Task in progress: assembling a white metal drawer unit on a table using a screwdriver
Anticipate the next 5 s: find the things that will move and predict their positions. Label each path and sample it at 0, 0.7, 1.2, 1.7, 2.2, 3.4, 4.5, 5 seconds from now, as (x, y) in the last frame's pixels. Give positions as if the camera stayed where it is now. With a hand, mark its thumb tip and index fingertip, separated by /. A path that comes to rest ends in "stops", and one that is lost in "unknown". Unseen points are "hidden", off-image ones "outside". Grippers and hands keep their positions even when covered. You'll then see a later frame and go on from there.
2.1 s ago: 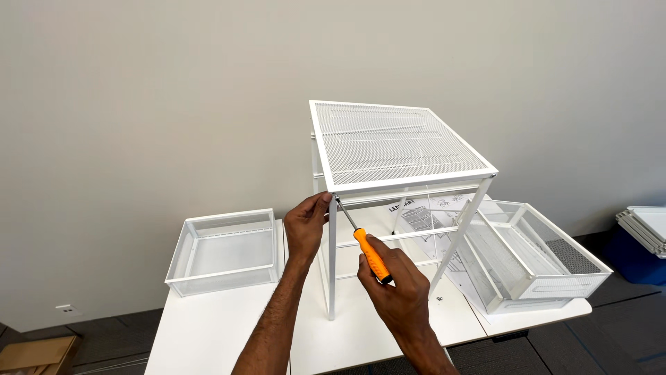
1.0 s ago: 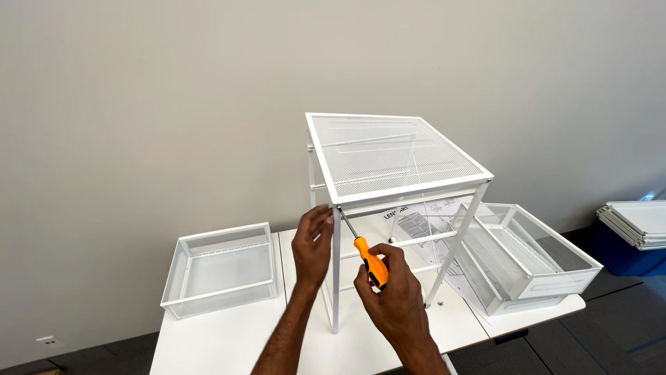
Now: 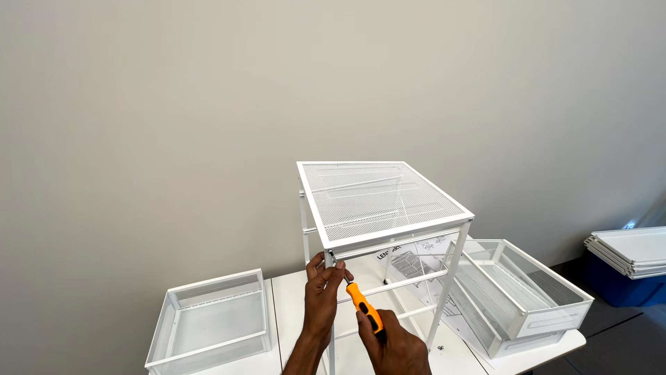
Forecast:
right hand: (361, 318)/(375, 318) (358, 323)/(371, 318) (358, 327)/(364, 310) (350, 328)/(371, 304) (345, 328)/(373, 312) (352, 313)/(371, 316) (352, 332)/(351, 306) (341, 329)/(360, 295)

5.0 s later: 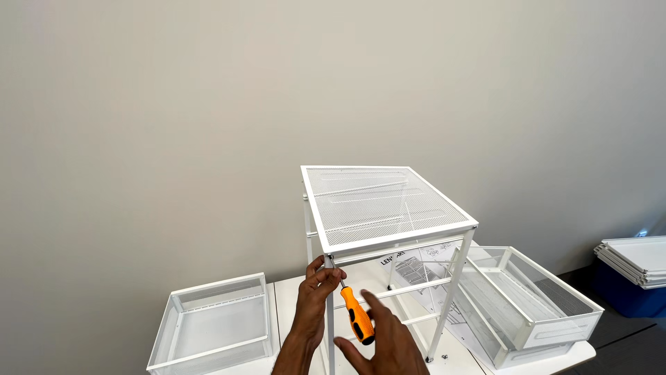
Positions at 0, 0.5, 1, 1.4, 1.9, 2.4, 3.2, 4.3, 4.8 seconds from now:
right hand: (344, 335)/(363, 301) (342, 327)/(357, 314) (358, 339)/(344, 309) (336, 326)/(355, 318) (346, 338)/(353, 297) (346, 312)/(368, 328) (335, 326)/(349, 315) (338, 327)/(344, 313) (334, 316)/(354, 323)

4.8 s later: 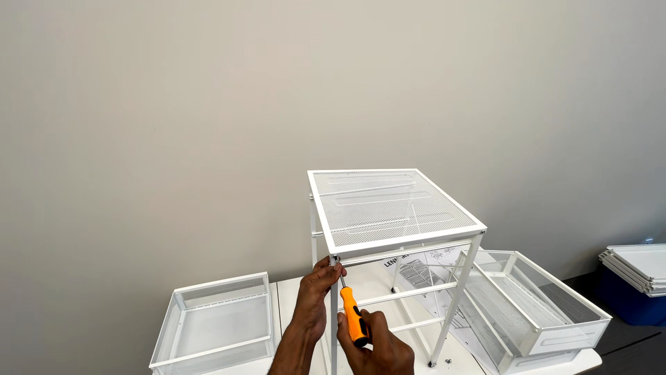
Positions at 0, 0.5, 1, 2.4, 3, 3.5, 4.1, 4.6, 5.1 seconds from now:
orange-handled screwdriver: (350, 304) (359, 304) (346, 305) (348, 305) (344, 308) (354, 309) outside outside (466, 367)
left hand: (341, 267)/(345, 275) (343, 266)/(347, 272) (339, 265)/(342, 274) (348, 265)/(348, 275) (350, 265)/(349, 275) (347, 268)/(351, 277) (429, 366)/outside outside outside
right hand: (341, 317)/(361, 325) (356, 325)/(375, 309) (341, 326)/(351, 323) (352, 318)/(365, 331) (345, 325)/(355, 320) (356, 333)/(367, 313) outside outside outside/(472, 372)

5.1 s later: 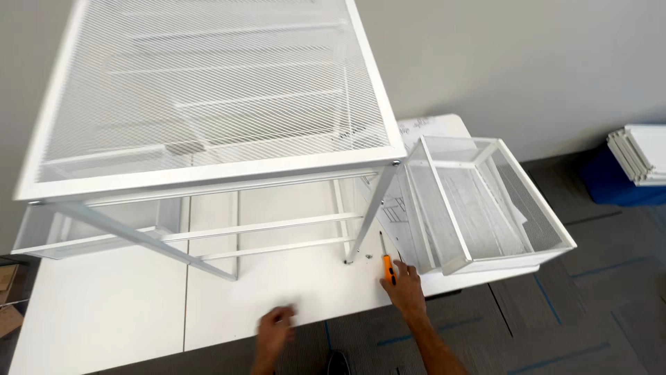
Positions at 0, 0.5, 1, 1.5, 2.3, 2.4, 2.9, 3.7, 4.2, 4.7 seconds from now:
white metal drawer unit frame with mesh top: (245, 161) (245, 161) (259, 160) (246, 155) (217, 172) (220, 173) (248, 179) (237, 167) (240, 161) (226, 158)
left hand: (291, 308)/(295, 310) (94, 218)/(123, 189) (129, 204)/(182, 220) (217, 234)/(244, 241) (53, 173)/(52, 153) (59, 150)/(89, 128) (106, 171)/(141, 173) (249, 247)/(264, 232) (244, 253)/(252, 238) (66, 160)/(100, 159)
right hand: (381, 279)/(396, 261) (411, 198)/(407, 184) (419, 157)/(392, 163) (411, 94)/(393, 98) (267, 263)/(277, 231) (251, 259)/(264, 230) (355, 219)/(343, 216) (375, 83)/(365, 84) (365, 75)/(358, 67) (321, 225)/(299, 223)

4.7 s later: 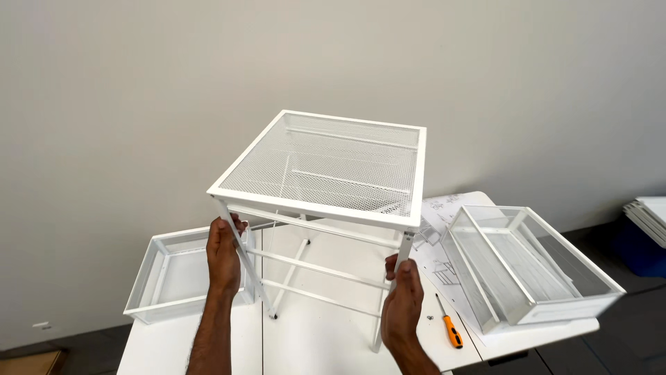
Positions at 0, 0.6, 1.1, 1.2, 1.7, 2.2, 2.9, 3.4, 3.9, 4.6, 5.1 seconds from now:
orange-handled screwdriver: (448, 323) (448, 323) (448, 323) (448, 323) (454, 329) (484, 334) outside outside (486, 374) (507, 297) (527, 278)
small silver screw: hidden hidden hidden hidden (421, 329) (407, 337) (369, 357) (361, 372) (433, 299) (438, 249) (455, 223)
left hand: (222, 221)/(239, 221) (249, 260)/(261, 260) (300, 342)/(297, 341) (376, 350)/(376, 343) (422, 332)/(419, 322) (410, 340)/(412, 335) (362, 353)/(369, 348) outside/(379, 367) (380, 237)/(374, 219) (379, 203)/(381, 225) (379, 203)/(375, 210)
right hand: (409, 263)/(389, 264) (453, 222)/(434, 219) (451, 326)/(458, 322) (444, 335)/(453, 326) (450, 349)/(456, 344) (483, 354)/(476, 344) outside outside outside/(485, 361) (504, 312)/(504, 297) (512, 296)/(522, 283)

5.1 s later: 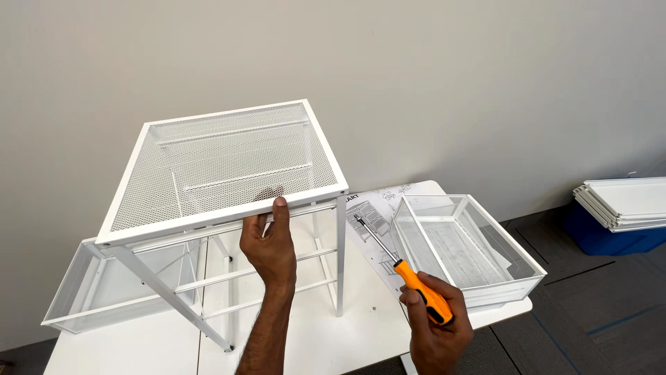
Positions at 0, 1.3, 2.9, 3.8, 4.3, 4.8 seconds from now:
orange-handled screwdriver: (408, 275) (370, 249) (383, 233) (378, 234) (368, 240) (376, 236)
small silver screw: (359, 219) (344, 196) stops
right hand: (408, 292)/(420, 277) (368, 261)/(375, 251) (388, 245)/(401, 243) (382, 249)/(402, 235) (371, 261)/(368, 251) (372, 249)/(387, 241)

